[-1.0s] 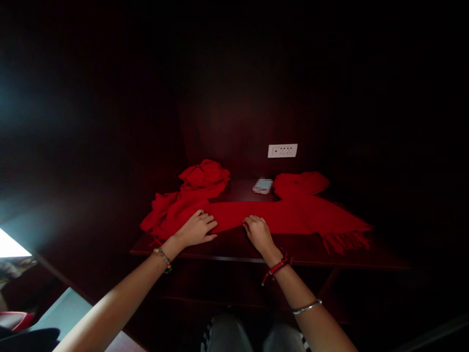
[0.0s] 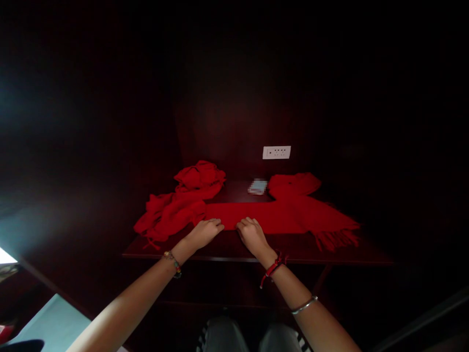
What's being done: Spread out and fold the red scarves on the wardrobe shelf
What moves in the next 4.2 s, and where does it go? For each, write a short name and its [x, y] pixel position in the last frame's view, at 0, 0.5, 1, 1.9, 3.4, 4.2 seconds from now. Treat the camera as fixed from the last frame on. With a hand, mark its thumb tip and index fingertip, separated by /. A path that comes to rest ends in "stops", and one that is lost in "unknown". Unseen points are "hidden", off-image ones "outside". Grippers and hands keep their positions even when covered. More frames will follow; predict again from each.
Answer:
long red fringed scarf: [233, 215] [237, 214] [239, 214] [287, 199] [249, 214] [247, 215]
left hand: [217, 230]/[221, 231] [235, 207]/[237, 207] [241, 201]/[241, 201] [310, 170]/[313, 164] [237, 207]/[237, 206] [224, 220]/[222, 225]
right hand: [240, 228]/[238, 230] [246, 230]/[244, 230] [251, 229]/[248, 230] [358, 192]/[344, 184] [276, 213]/[274, 209] [277, 231]/[273, 231]

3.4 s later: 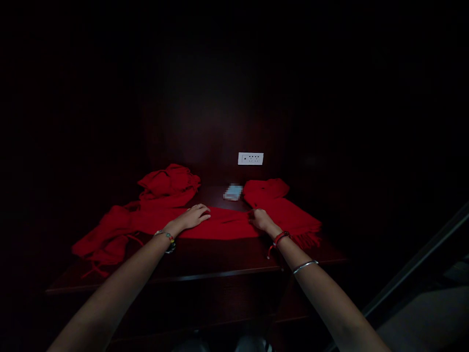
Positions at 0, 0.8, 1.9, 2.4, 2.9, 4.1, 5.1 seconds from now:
long red fringed scarf: [224, 224] [220, 226] [221, 230] [220, 233] [222, 234] [221, 238] [215, 227]
left hand: [211, 217]/[211, 215] [195, 233]/[192, 238] [214, 250]/[217, 237] [213, 210]/[215, 205] [215, 218]/[219, 212] [204, 259]/[207, 255] [240, 253]/[241, 233]
right hand: [250, 221]/[249, 216] [250, 240]/[247, 240] [237, 254]/[237, 238] [247, 221]/[248, 219] [250, 222]/[248, 218] [256, 252]/[250, 250] [252, 245]/[245, 233]

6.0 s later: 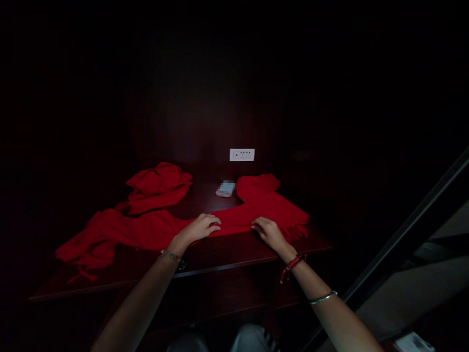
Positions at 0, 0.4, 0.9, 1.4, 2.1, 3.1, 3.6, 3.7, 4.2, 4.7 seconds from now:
long red fringed scarf: [224, 221] [220, 220] [223, 228] [225, 225] [224, 226] [219, 228] [204, 232] [204, 232] [204, 230] [207, 230]
left hand: [220, 228]/[221, 227] [222, 234]/[220, 236] [219, 224]/[219, 227] [222, 227]/[227, 222] [223, 223]/[222, 216] [214, 218]/[214, 211] [165, 223]/[181, 217] [162, 219]/[173, 219] [122, 224]/[134, 224] [104, 227]/[120, 220]
right hand: [254, 227]/[251, 228] [245, 236]/[240, 232] [244, 239]/[241, 242] [242, 240]/[236, 241] [242, 240]/[236, 240] [235, 231]/[236, 221] [216, 221]/[220, 209] [215, 223]/[218, 214] [218, 223]/[222, 214] [218, 224]/[222, 214]

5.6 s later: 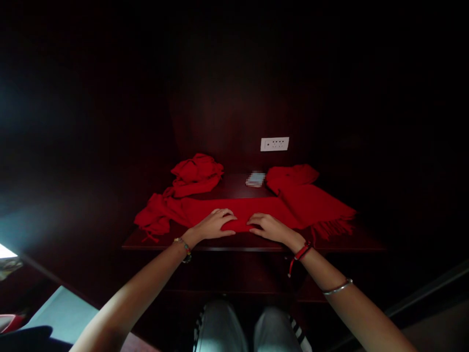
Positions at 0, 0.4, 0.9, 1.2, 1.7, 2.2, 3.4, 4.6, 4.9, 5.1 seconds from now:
long red fringed scarf: [240, 212] [240, 215] [240, 213] [240, 212] [240, 215] [237, 215] [231, 215] stops
left hand: [234, 232]/[238, 220] [223, 229]/[226, 228] [224, 229]/[227, 226] [224, 226]/[229, 225] [228, 230]/[232, 219] [233, 213]/[231, 204] unknown

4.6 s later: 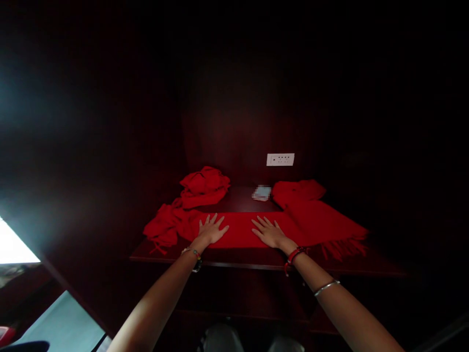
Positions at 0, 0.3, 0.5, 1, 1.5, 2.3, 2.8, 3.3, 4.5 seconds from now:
long red fringed scarf: [240, 229] [241, 228] [240, 226] [245, 224] [245, 223] [240, 226] [244, 224] [251, 203] [308, 220]
left hand: [230, 226]/[223, 217] [229, 224]/[225, 214] [232, 221]/[229, 213] [238, 229]/[240, 220] [236, 236]/[238, 228] [229, 220]/[230, 221] [239, 210]/[237, 212] [257, 183]/[260, 178] [321, 197]/[324, 192]
right hand: [252, 229]/[252, 220] [250, 228]/[250, 217] [248, 243]/[243, 234] [246, 244]/[243, 244] [247, 239]/[242, 237] [244, 242]/[243, 243] [250, 244]/[247, 244] [283, 216]/[273, 204] [366, 227]/[353, 217]

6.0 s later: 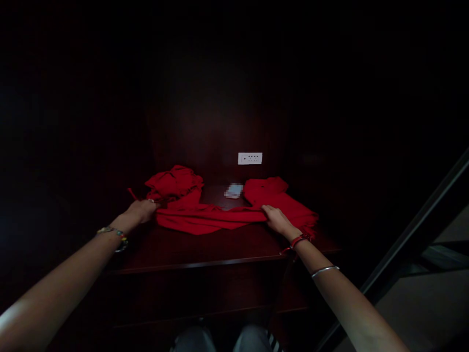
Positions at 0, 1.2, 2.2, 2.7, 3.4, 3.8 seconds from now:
long red fringed scarf: [220, 218] [222, 229] [226, 230] [228, 219] [222, 229] [219, 221]
left hand: [152, 211]/[161, 209] [180, 230]/[188, 212] [190, 246]/[198, 236] [193, 222]/[197, 217] [170, 226]/[174, 223] [151, 211]/[158, 208]
right hand: [267, 218]/[259, 210] [263, 230]/[255, 226] [265, 237]/[260, 235] [262, 232]/[256, 226] [269, 229]/[263, 226] [273, 223]/[266, 220]

